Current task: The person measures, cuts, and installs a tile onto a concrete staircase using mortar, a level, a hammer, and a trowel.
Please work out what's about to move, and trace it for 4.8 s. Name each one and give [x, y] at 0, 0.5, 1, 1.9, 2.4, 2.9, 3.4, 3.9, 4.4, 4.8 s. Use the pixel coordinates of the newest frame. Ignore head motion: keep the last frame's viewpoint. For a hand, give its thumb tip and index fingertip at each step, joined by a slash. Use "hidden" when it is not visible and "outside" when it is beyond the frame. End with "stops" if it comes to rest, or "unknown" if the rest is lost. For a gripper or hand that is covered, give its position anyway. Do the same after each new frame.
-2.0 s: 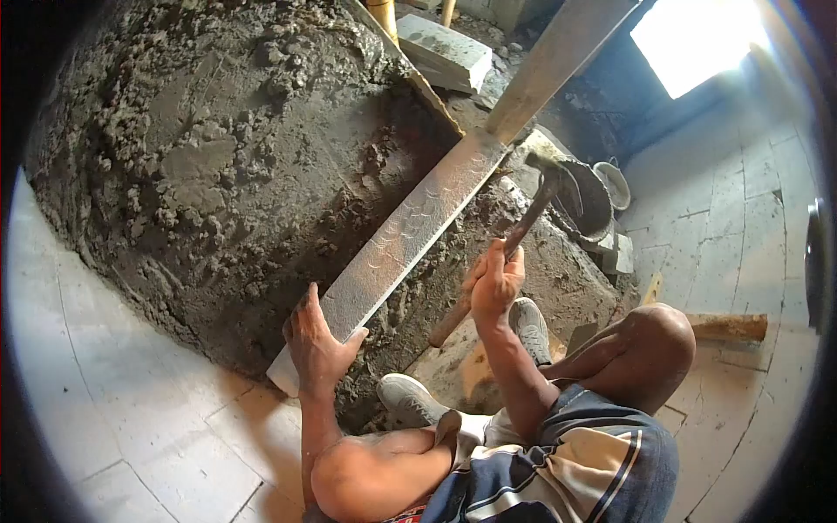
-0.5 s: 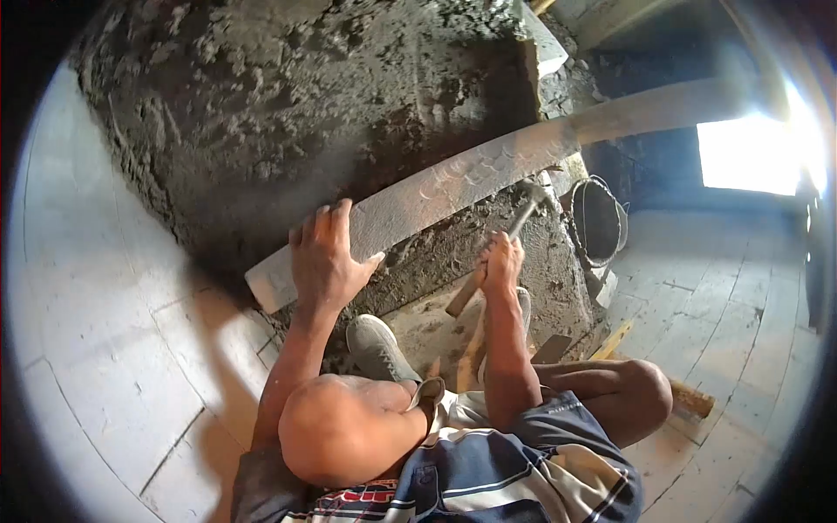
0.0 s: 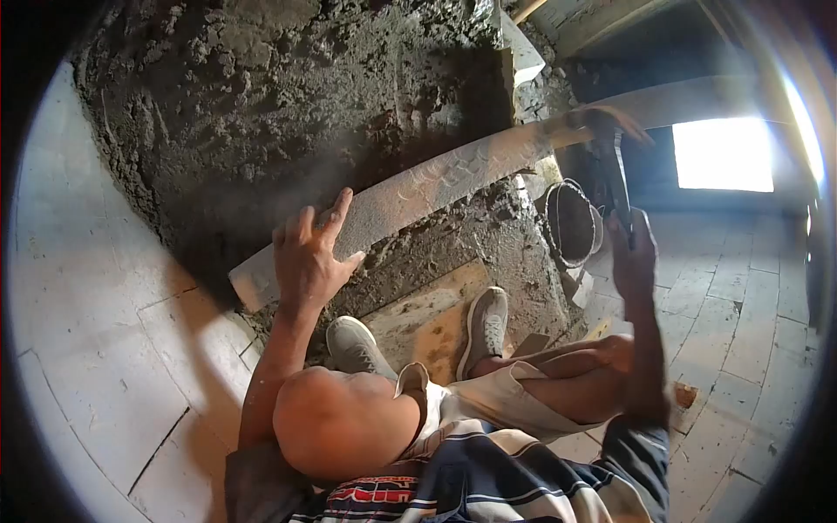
claw hammer with wooden handle: [620, 190] [565, 184] [561, 193] [565, 186] [520, 210] [516, 229] [523, 348] [518, 323] stops
yellow spirit level: [598, 332] [598, 332] [598, 332] [598, 332] [598, 332] [598, 332] [598, 332] [568, 367] [639, 365] [717, 367]
left hand: [352, 258]/[351, 192] [353, 256]/[354, 191] [352, 261]/[349, 191] [291, 290]/[238, 271] [295, 289]/[271, 275] [395, 375]/[392, 325] [424, 325]/[408, 276] [381, 295]/[319, 274] [247, 300]/[221, 278] [254, 292]/[234, 272]
right hand: [612, 218]/[618, 212] [570, 213]/[578, 197] [568, 220]/[572, 207] [573, 220]/[577, 202] [539, 238]/[538, 213] [533, 262]/[534, 254] [512, 362]/[507, 368] [527, 394]/[534, 397] [596, 388]/[615, 385] [695, 365]/[711, 363]

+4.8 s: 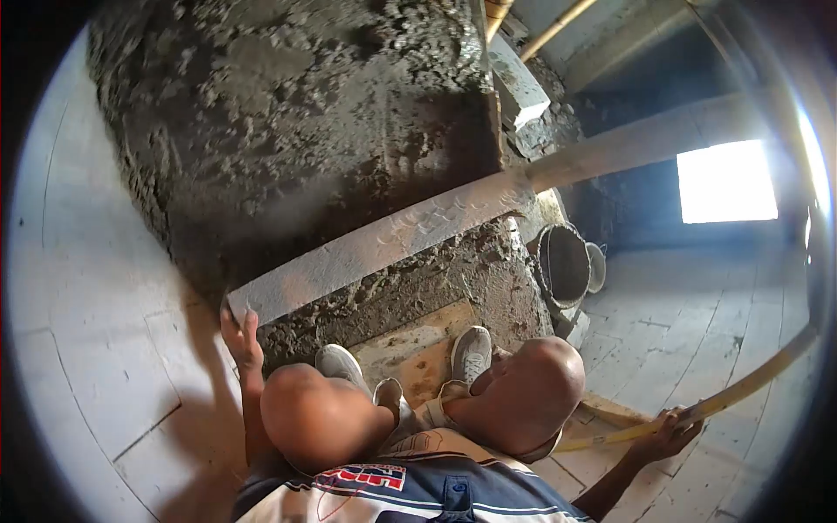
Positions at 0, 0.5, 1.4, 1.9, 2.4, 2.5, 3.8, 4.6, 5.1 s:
yellow spirit level: [700, 411] [396, 251] [429, 240] [433, 238] [436, 239] [435, 238] [430, 254] [444, 325] [454, 321]
left hand: [248, 314]/[234, 295] [233, 360]/[165, 341] [259, 322]/[248, 306] [281, 318]/[255, 303] [277, 317]/[253, 298] [281, 316]/[254, 297] [292, 314]/[258, 297] [374, 378]/[353, 362] [356, 381]/[345, 372]
right hand: [676, 409]/[695, 406] [519, 288]/[516, 247] [395, 265]/[363, 250] [482, 234]/[508, 188] [522, 231]/[530, 223] [530, 229]/[533, 221] [513, 191]/[455, 161] [486, 285]/[500, 272] [518, 330]/[527, 323]

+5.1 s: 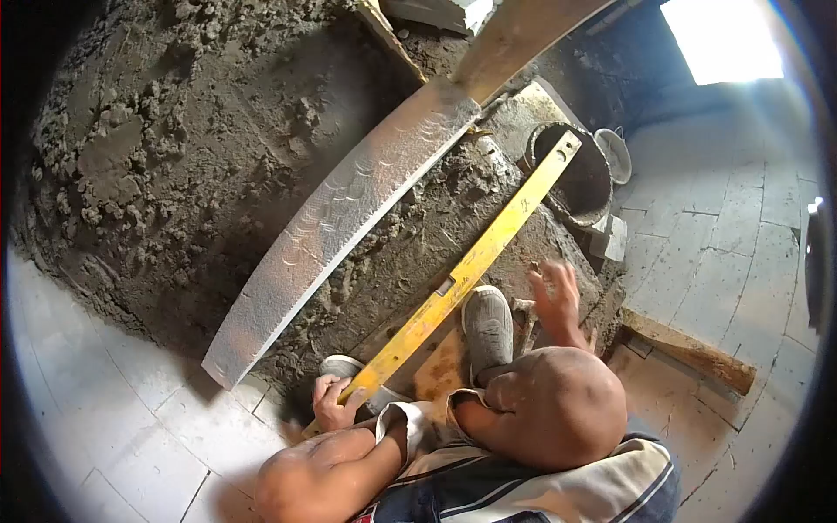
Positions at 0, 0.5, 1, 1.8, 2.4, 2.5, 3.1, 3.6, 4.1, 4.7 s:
claw hammer with wooden handle: [527, 329] [527, 334] [570, 299] [517, 154] [524, 159] [565, 145] [552, 154] [513, 173] [501, 343] [514, 320]
left hand: [361, 391]/[348, 384] [287, 348]/[237, 309] [277, 343]/[236, 291] [276, 339]/[237, 287] [272, 343]/[237, 289] [271, 342]/[237, 288] [270, 340]/[238, 288] [273, 339]/[234, 290] [276, 336]/[232, 291] [343, 398]/[316, 384]
right hand: [529, 283]/[540, 270] [478, 411]/[501, 399] [565, 320]/[578, 312] [534, 201]/[538, 156] [544, 205]/[548, 160] [563, 201]/[576, 155] [536, 207]/[547, 161] [525, 226]/[532, 190] [503, 429]/[493, 414] [507, 273]/[498, 249]

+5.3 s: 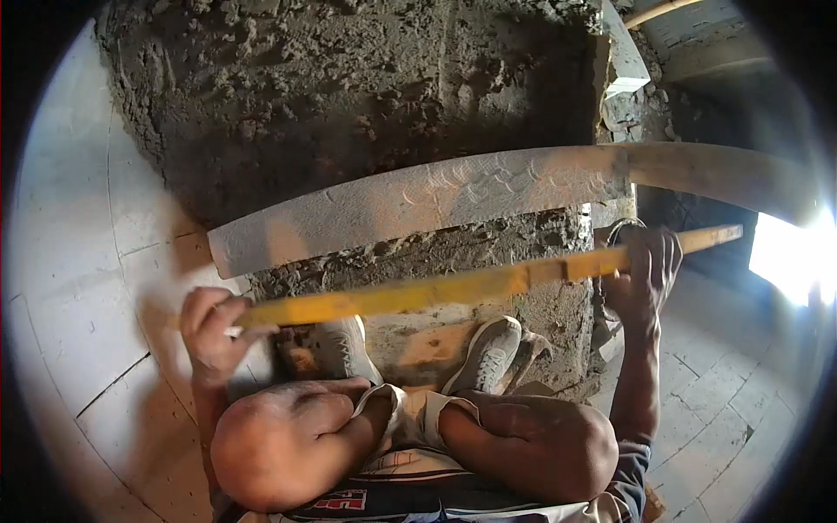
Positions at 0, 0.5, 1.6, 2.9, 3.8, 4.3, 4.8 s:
yellow spirit level: [484, 284] [469, 228] [464, 232] [461, 245] [463, 226] [458, 238] [458, 237]
left hand: [278, 330]/[246, 304] [225, 277]/[207, 257] [224, 274]/[209, 251] [228, 302]/[216, 284] [232, 282]/[212, 261] stops
right hand: [603, 254]/[622, 232] [562, 224]/[576, 173] [572, 210]/[616, 164] [592, 226]/[629, 193] [581, 207]/[610, 172] stops

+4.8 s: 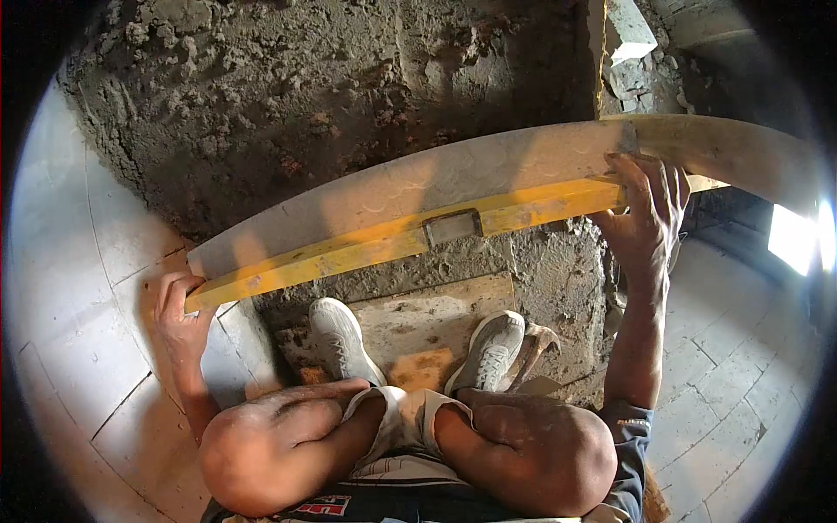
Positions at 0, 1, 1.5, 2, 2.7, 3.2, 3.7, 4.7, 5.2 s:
claw hammer with wooden handle: [528, 360] [528, 360] [528, 360] [530, 362] [491, 220] [292, 235] [439, 273] [409, 237] [417, 244]
yellow spirit level: [451, 228] [473, 309] [467, 295] stops
left hand: [210, 299]/[194, 282] [324, 371]/[307, 360] [294, 376]/[242, 318] [264, 260]/[239, 231] [274, 268]/[223, 232] [273, 268]/[218, 232] [272, 282]/[232, 235] [303, 265]/[256, 204] [304, 266]/[256, 204]
right hand: [580, 199]/[612, 154] [540, 306]/[556, 270] [520, 378]/[535, 379] [503, 423]/[509, 410] [436, 304]/[426, 240] [274, 302]/[218, 272] [393, 328]/[388, 291] [408, 294]/[371, 237] [416, 299]/[385, 246]

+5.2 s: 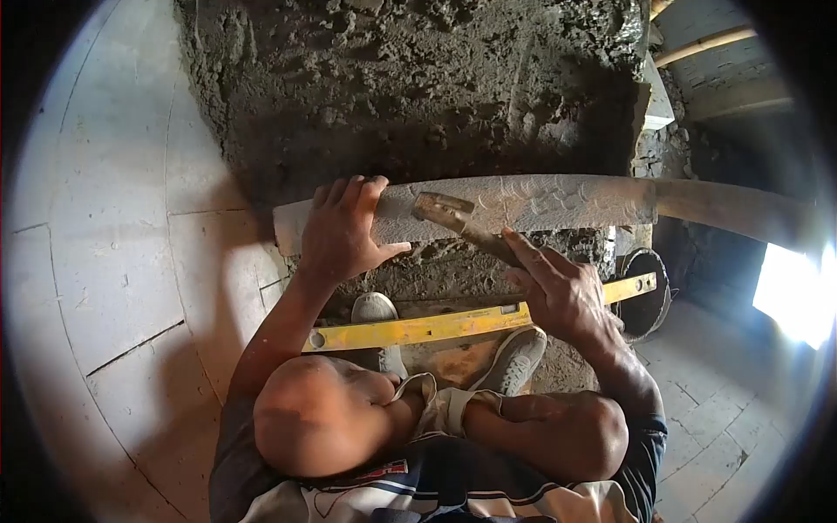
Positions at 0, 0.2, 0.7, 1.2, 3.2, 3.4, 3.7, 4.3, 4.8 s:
claw hammer with wooden handle: [497, 247] [521, 249] [595, 262] [574, 314] [563, 359] [562, 379] [564, 378] [580, 391] [580, 391]
left hand: [401, 246]/[387, 177] [400, 245]/[385, 179] [418, 253]/[414, 167] [452, 237]/[465, 169] [457, 237]/[477, 170] [479, 251]/[506, 197] [465, 320]/[491, 307] [448, 315]/[481, 302] [458, 326]/[483, 310]
right hand: [516, 277]/[512, 230] [529, 281]/[535, 232] [596, 293]/[609, 258] [576, 331]/[589, 320] [545, 374]/[558, 363] [535, 414]/[543, 417] [561, 389]/[571, 389] [541, 438]/[546, 439] [536, 436]/[536, 438]

